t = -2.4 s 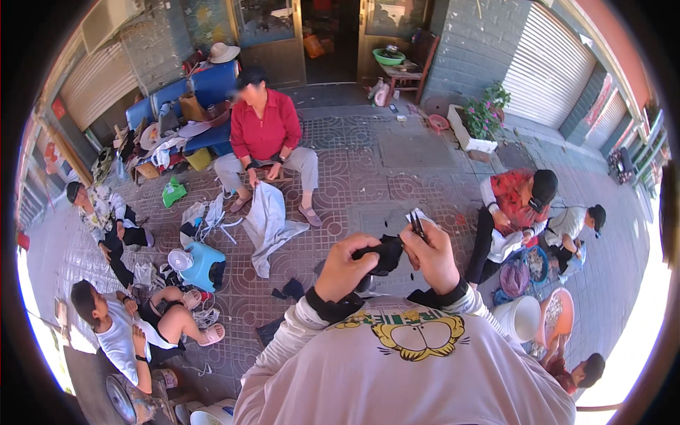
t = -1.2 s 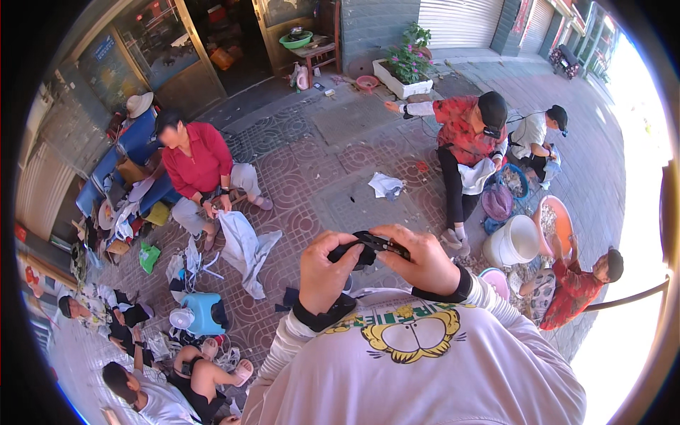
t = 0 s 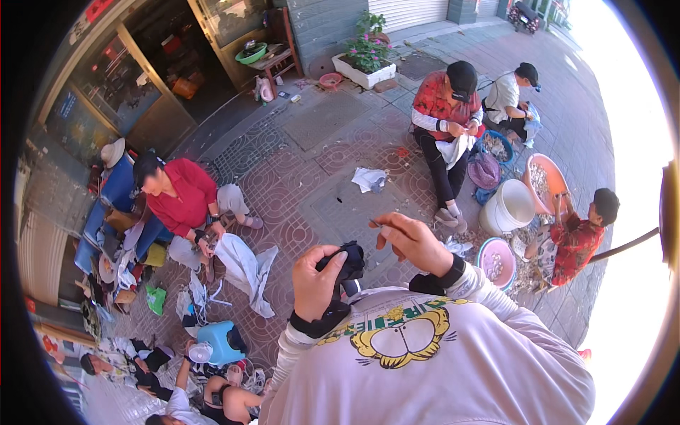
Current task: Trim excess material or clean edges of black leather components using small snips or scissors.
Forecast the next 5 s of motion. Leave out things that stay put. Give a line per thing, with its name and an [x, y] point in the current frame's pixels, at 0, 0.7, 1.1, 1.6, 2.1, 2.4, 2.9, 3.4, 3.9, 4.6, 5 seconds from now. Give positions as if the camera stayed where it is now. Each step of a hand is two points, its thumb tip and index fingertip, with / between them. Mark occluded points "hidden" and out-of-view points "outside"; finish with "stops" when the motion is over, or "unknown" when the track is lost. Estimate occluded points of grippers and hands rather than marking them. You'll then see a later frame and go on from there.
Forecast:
black fabric piece: [346, 263] [374, 262] [349, 257] [317, 261] [300, 291] [309, 270] [282, 287] [319, 267] [367, 243] [371, 252] [374, 271]
small black thread snips: [387, 225] [387, 233] [367, 237] [329, 195] [329, 266] [325, 195] [287, 231] [330, 227] [395, 212] [409, 240] [415, 261]
left hand: [343, 256]/[341, 253] [369, 249]/[370, 247] [339, 238]/[344, 238] [295, 254]/[300, 251] [282, 274]/[285, 272] [290, 245]/[293, 242] [253, 283]/[259, 280] [314, 266]/[312, 261] [359, 241]/[365, 237] [368, 229]/[371, 234] [378, 257]/[385, 259]
right hand: [386, 231]/[375, 225] [379, 247]/[385, 245] [354, 245]/[361, 238] [323, 210]/[327, 212] [332, 261]/[322, 261] [319, 204]/[323, 207] [281, 244]/[287, 250] [321, 240]/[325, 245] [380, 221]/[384, 223] [397, 245]/[394, 241] [415, 267]/[415, 251]

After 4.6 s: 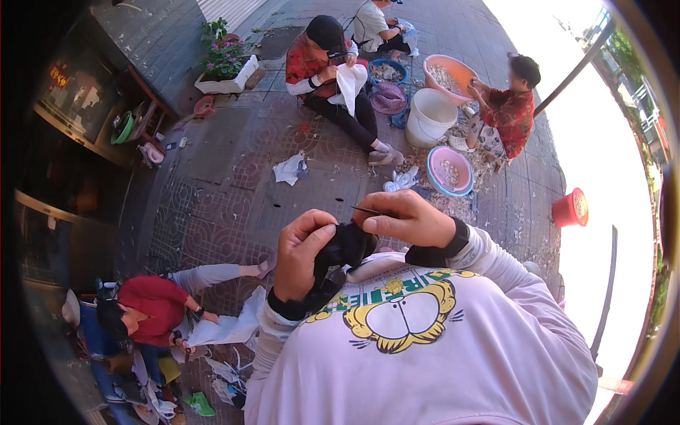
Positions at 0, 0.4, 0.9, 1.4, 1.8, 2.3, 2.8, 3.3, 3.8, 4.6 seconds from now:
black fabric piece: [346, 246] [362, 261] [394, 265] [424, 247] [431, 237] [443, 230] [449, 230] [451, 228] [440, 222] [417, 205]
small black thread snips: [374, 211] [395, 228] [426, 230] [457, 215] [461, 206] [462, 202] [467, 202] [469, 198] [466, 182] [440, 177]
left hand: [329, 228]/[335, 229] [357, 247]/[364, 244] [389, 245]/[394, 244] [422, 229]/[422, 229] [425, 223]/[428, 222] [435, 215]/[435, 215] [443, 216]/[441, 217] [443, 214]/[442, 214] [435, 207]/[439, 207] [400, 183]/[403, 184]
right hand: [367, 224]/[360, 221] [399, 234]/[388, 218] [431, 244]/[421, 235] [459, 230]/[450, 223] [464, 221]/[457, 216] [464, 220]/[453, 213] [470, 220]/[459, 215] [472, 217]/[461, 211] [469, 200]/[454, 187] [435, 189]/[431, 181]

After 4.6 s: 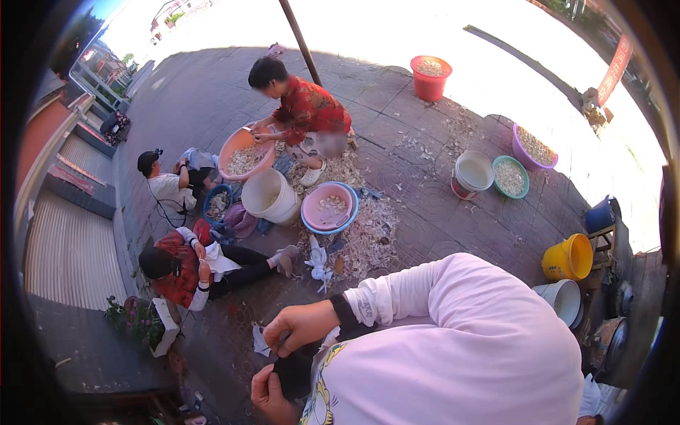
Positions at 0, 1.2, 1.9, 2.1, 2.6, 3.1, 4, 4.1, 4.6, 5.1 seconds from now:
black fabric piece: [294, 372] [280, 402] [289, 386] [307, 368] [303, 365] [271, 406] [278, 380] [277, 379] [278, 369] [277, 363]
small black thread snips: [279, 342] [250, 341] [266, 276] [279, 251] hidden hidden [260, 347] [260, 346] [262, 340] [261, 327]
left hand: [272, 371]/[275, 366] [268, 424]/[276, 398] [286, 402]/[305, 394] [307, 379]/[322, 375] [312, 389]/[329, 381] [292, 387]/[291, 381] [301, 384]/[295, 371] [297, 386]/[288, 370] [290, 369]/[293, 364] [296, 366]/[298, 365]
right hand: [285, 357]/[278, 352] [246, 357]/[249, 352] [255, 285]/[260, 280] [271, 262]/[277, 258] [357, 190]/[365, 189] [371, 247]/[374, 243] [263, 364]/[265, 359] [264, 363]/[266, 358] [268, 358]/[270, 355] [263, 344]/[266, 342]

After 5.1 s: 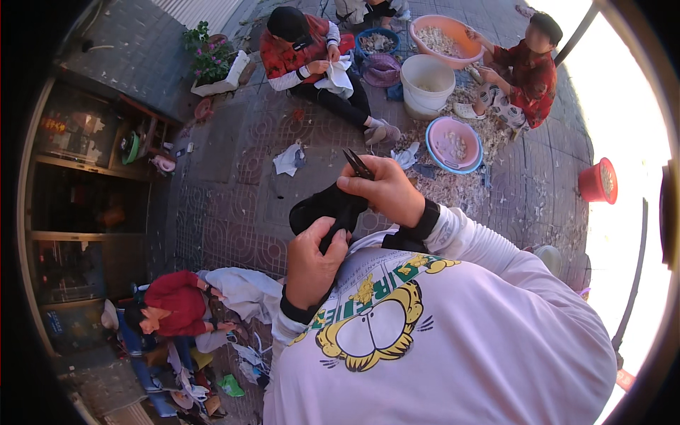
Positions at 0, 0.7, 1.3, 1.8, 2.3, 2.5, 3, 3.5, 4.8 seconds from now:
black fabric piece: [329, 209] [330, 219] [335, 212] [339, 208] [333, 209] [333, 224] [325, 243] [325, 232] [313, 221]
small black thread snips: [359, 166] [347, 173] [352, 163] [358, 159] [348, 163] [339, 174] [329, 193] [331, 189] [344, 173]
left hand: [343, 232]/[342, 231] [325, 224]/[325, 225] [346, 236]/[340, 227] [347, 229]/[349, 222] [332, 219]/[327, 215] [308, 218]/[315, 216] [302, 226]/[308, 228] [295, 224]/[301, 215] [289, 230]/[296, 215]
right hand: [341, 182]/[343, 182] [338, 189]/[336, 192] [341, 177]/[340, 182] [345, 169]/[345, 175] [336, 176]/[336, 179] [328, 188]/[329, 185] [330, 233]/[323, 207] [332, 222]/[324, 203] [330, 203]/[327, 186]

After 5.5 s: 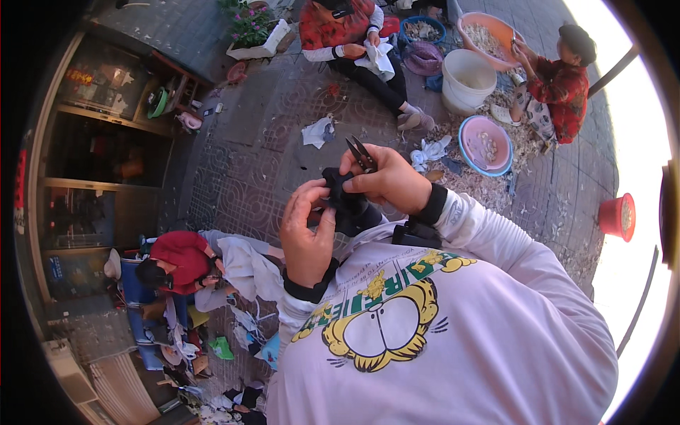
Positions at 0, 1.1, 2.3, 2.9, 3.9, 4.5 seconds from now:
black fabric piece: [344, 202] [345, 223] [345, 230] [353, 216] [338, 233] [331, 220]
small black thread snips: [361, 156] [353, 173] [354, 188] [364, 160] [340, 194] [341, 190]
left hand: [327, 209]/[328, 191] [328, 219]/[326, 210] [322, 214]/[324, 208] [335, 216]/[338, 209] [321, 207]/[325, 202] [313, 196]/[312, 192]
right hand: [347, 188]/[346, 172] [344, 202]/[340, 189] [344, 205]/[347, 201] [352, 178]/[350, 180] [331, 209]/[338, 199] [333, 212]/[328, 198]

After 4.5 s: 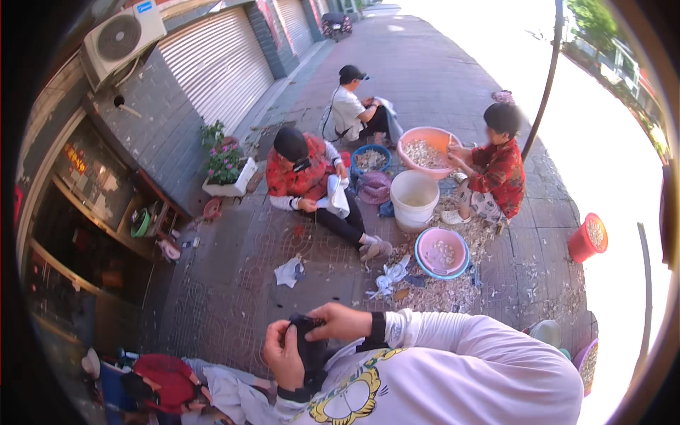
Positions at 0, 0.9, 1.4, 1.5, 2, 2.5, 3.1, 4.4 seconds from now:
black fabric piece: [308, 345] [299, 333] [301, 332] [298, 335] [311, 338] [307, 337] [301, 335] [321, 342]
small black thread snips: [312, 322] [327, 308] [324, 303] [330, 295] [324, 311] [324, 302] [323, 302] [313, 301]
left hand: [291, 328]/[290, 325] [275, 331]/[279, 314] [305, 336]/[295, 316] [304, 336]/[287, 314] [310, 335]/[307, 318] [281, 330]/[299, 329] [273, 335]/[293, 325] [305, 324]/[306, 311]
right hand: [309, 339]/[304, 328] [319, 326]/[313, 320] [315, 325]/[315, 321] [322, 313]/[323, 313] [315, 329]/[314, 326] [314, 316]/[314, 315] [314, 317]/[314, 317] [310, 318]/[308, 317]

